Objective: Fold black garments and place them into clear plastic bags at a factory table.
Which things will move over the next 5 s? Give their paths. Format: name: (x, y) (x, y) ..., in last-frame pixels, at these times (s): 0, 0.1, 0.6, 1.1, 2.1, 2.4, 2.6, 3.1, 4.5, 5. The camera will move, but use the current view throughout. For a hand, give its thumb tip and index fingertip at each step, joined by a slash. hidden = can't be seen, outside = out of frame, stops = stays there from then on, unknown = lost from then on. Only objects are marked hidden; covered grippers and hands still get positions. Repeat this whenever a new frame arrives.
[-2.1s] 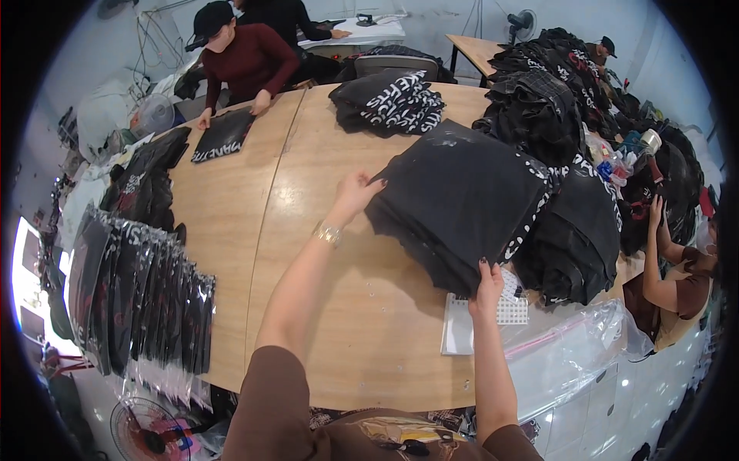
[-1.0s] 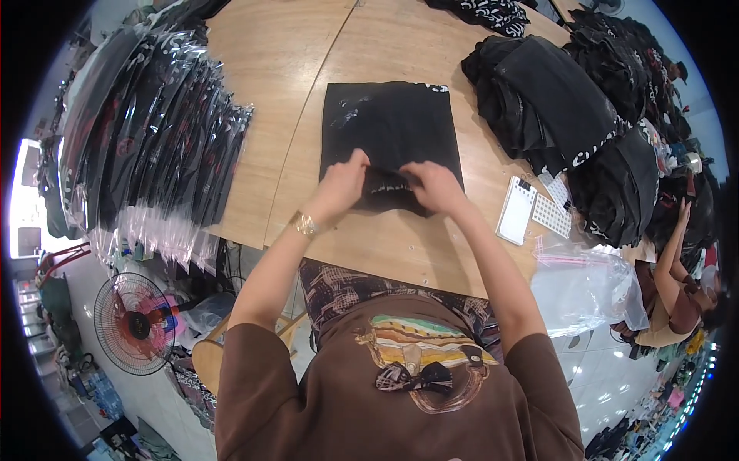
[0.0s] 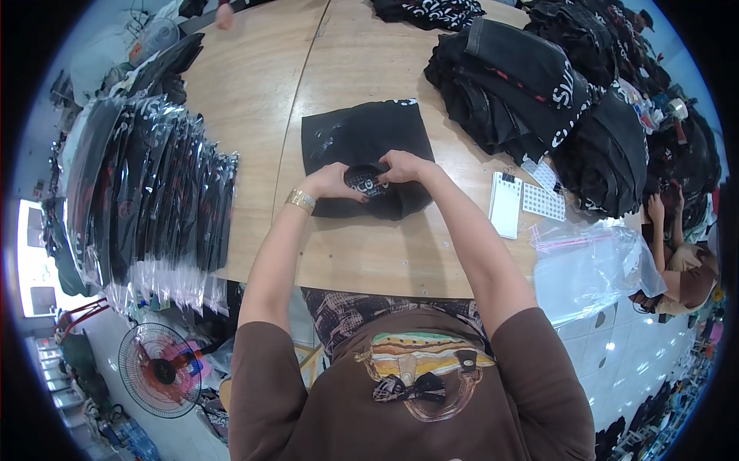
folded black printed T-shirt: (367, 156) (366, 156) (363, 152) (364, 154) (374, 190) (380, 192) (380, 181) stops
clear plastic bag: hidden hidden hidden hidden hidden (568, 269) (561, 268) (562, 280) (569, 260) (580, 250)
pack of clear plastic bags: (591, 271) (591, 271) (591, 271) (591, 271) (591, 271) (591, 271) (590, 267) (593, 274) (599, 254) (610, 238)
left hand: (361, 196)/(350, 185) (361, 194)/(351, 185) (357, 187)/(348, 185) (354, 190)/(352, 180) (383, 219)/(380, 181) (400, 207)/(399, 183) (475, 227)/(481, 215) (540, 236)/(548, 220) (580, 247)/(569, 250) (602, 259)/(608, 249)
right hand: (378, 185)/(380, 163) (377, 185)/(380, 163) (380, 187)/(377, 166) (384, 183)/(373, 170) (530, 257)/(540, 251) (589, 307)/(593, 320) (581, 295)/(582, 305) (585, 299)/(585, 300) (585, 290)/(581, 296) (627, 258)/(620, 252)

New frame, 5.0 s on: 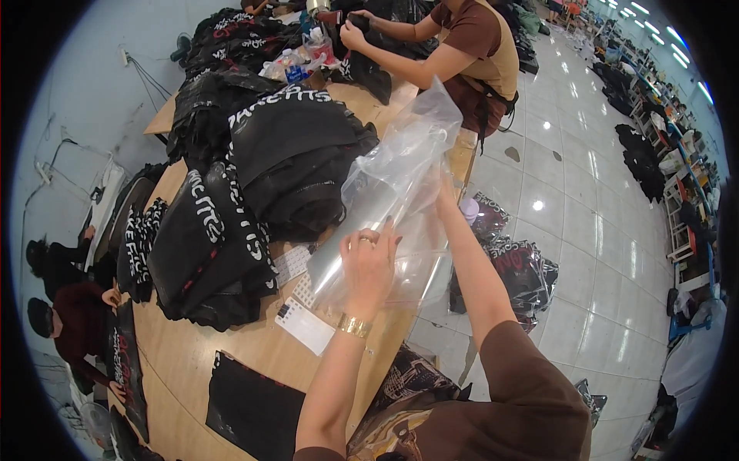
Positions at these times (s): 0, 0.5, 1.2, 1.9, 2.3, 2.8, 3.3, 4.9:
clear plastic bag: (387, 248) (392, 244) outside (228, 418) (242, 420) (253, 406) (236, 409) (211, 390)
pack of clear plastic bags: (398, 184) (394, 169) (403, 251) stops
left hand: (396, 240)/(389, 226) (371, 232)/(367, 242) outside (273, 421)/(269, 422) (300, 427)/(279, 421) (295, 417)/(272, 415) (263, 418)/(262, 416) (241, 427)/(222, 428)
right hand: (430, 164)/(424, 165) (441, 144)/(423, 140) (279, 377)/(258, 360) (274, 386)/(278, 398) (269, 398)/(273, 397) (283, 369)/(297, 369) (278, 387)/(253, 362) (258, 352)/(259, 347)

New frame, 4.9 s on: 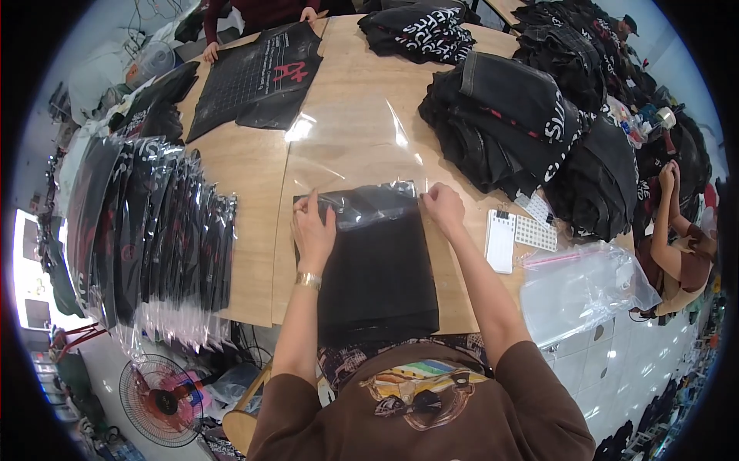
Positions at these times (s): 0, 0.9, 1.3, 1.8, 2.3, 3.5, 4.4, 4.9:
folded black printed T-shirt: (369, 263) (369, 263) (369, 263) (369, 263) (367, 260) (362, 261) (372, 279) (369, 255)
clear plastic bag: (356, 159) (366, 136) (363, 143) (359, 144) (354, 140) (336, 146) (349, 185) (366, 212)
left hand: (330, 210)/(314, 189) (324, 177)/(322, 155) (310, 187)/(315, 178) (305, 187)/(312, 177) (301, 200)/(302, 189) (286, 230)/(288, 234) (301, 293)/(306, 301) (301, 269)/(301, 276)
right hand: (429, 196)/(431, 194) (426, 204)/(428, 204) (428, 208)/(432, 210) (320, 204)/(323, 197) (323, 201)/(324, 192) (407, 191)/(406, 195) (439, 249)/(438, 250) (441, 235)/(441, 235)

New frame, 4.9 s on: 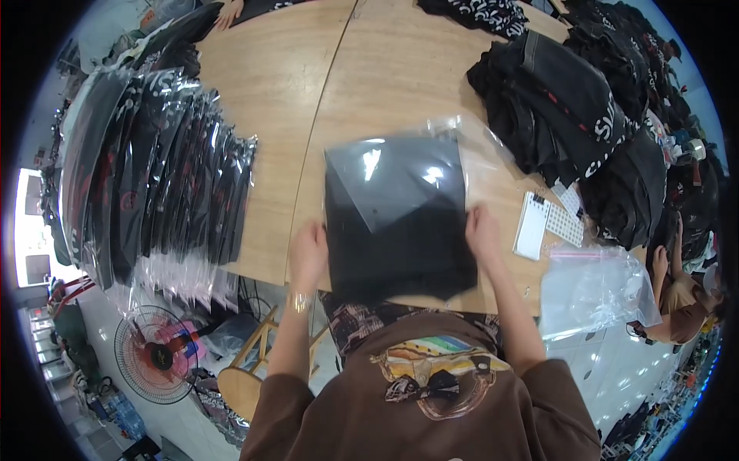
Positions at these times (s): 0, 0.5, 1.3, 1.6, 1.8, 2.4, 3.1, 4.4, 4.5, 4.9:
folded black printed T-shirt: (397, 219) (403, 222) (395, 156) (395, 148) (393, 108) (398, 153) (398, 153) (417, 147) stops
clear plastic bag: (398, 173) (401, 170) (392, 145) (392, 148) (390, 121) (400, 154) (403, 159) (416, 162) (415, 162) (421, 168)
left hand: (320, 226)/(319, 234) (325, 233)/(326, 235) (325, 217)/(328, 222) (327, 213)/(329, 221) (325, 199)/(326, 205) (343, 251)/(345, 259) (366, 257)/(364, 265) (400, 210)/(397, 203) (336, 164)/(333, 164) (322, 146)/(308, 142)
right hand: (472, 208)/(472, 209) (470, 212)/(473, 213) (471, 183)/(470, 187) (470, 176)/(469, 181) (470, 166)/(468, 171) (432, 227)/(431, 219) (393, 265)/(384, 251) (350, 173)/(343, 146) (353, 177)/(344, 149) (366, 186)/(355, 163)

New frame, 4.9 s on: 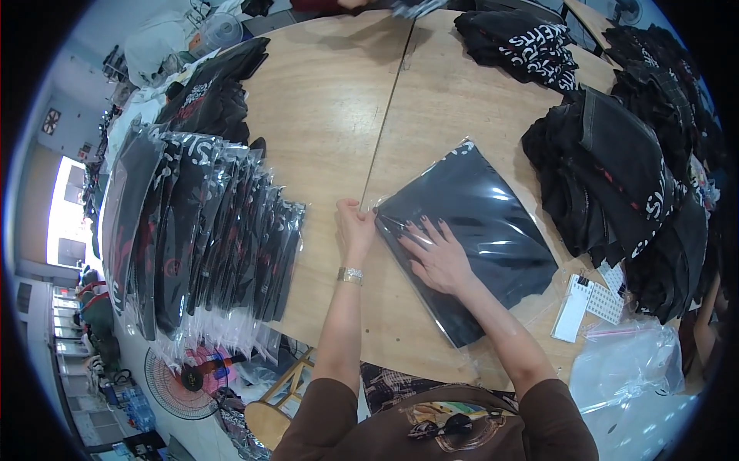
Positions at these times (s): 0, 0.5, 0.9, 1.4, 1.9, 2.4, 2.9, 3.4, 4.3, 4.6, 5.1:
folded black printed T-shirt: (468, 236) (474, 245) (462, 238) (446, 252) (431, 293) stops
clear plastic bag: (470, 244) (469, 248) (459, 234) (442, 225) (438, 226) (438, 235) (435, 235) (435, 235) (422, 242) stops
left hand: (371, 211)/(357, 206) (425, 234)/(403, 206) (423, 347)/(409, 330) (414, 336)/(415, 335) (401, 334)/(405, 331) (404, 333)/(405, 339) (397, 329)/(399, 338) (396, 333)/(397, 341) (357, 332)/(356, 336) (341, 324)/(339, 318) (352, 331)/(355, 328)
right hand: (413, 262)/(404, 237) (430, 310)/(426, 278) (431, 315)/(422, 286) (406, 288)/(400, 260) (431, 326)/(424, 306) (415, 344)/(415, 338) (411, 342)/(411, 337) (407, 341)/(408, 338) (687, 338)/(688, 340) (596, 320)/(611, 306) (506, 313)/(501, 306)

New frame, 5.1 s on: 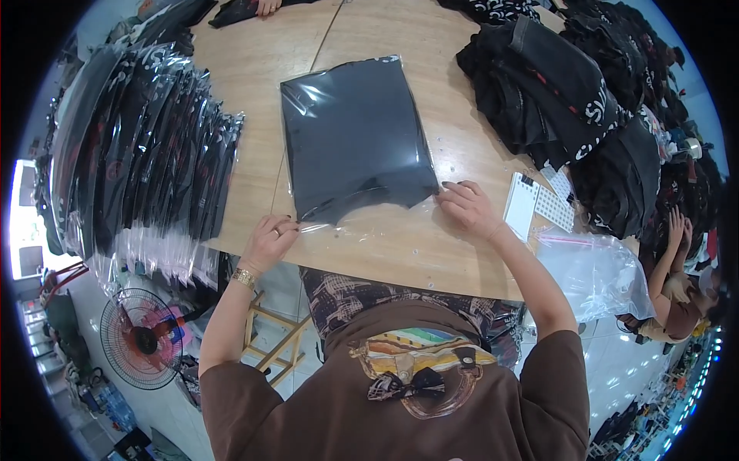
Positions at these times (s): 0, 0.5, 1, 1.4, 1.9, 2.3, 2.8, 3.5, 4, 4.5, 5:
folded black printed T-shirt: (357, 136) (357, 136) (352, 141) (351, 142) (362, 132) (420, 68) (380, 139) stops
clear plastic bag: (359, 143) (358, 142) (356, 140) (359, 140) (367, 132) (413, 68) (372, 139) stops
sticker sheets with binder clip: (521, 206) (521, 206) (521, 206) (521, 206) (521, 206) (521, 206) (521, 206) (504, 198) (490, 209) (487, 216) (481, 222)
left hand: (292, 238)/(295, 233) (292, 229)/(293, 230) (296, 217)/(293, 224) (294, 219)/(284, 216) (298, 209)/(278, 196) (286, 211)/(272, 201) (323, 189)/(309, 173) (481, 192)/(493, 202) (465, 192)/(450, 194) (463, 205)/(467, 200) (466, 212)/(469, 200)
right hand: (452, 212)/(444, 203) (448, 183)/(446, 188) (440, 173)/(444, 179) (448, 172)/(455, 173) (418, 112)/(426, 119) (349, 71)/(347, 60) (480, 234)/(489, 227) (477, 229)/(487, 214) (486, 237)/(489, 230) (485, 212)/(488, 205) (491, 194)/(489, 191)

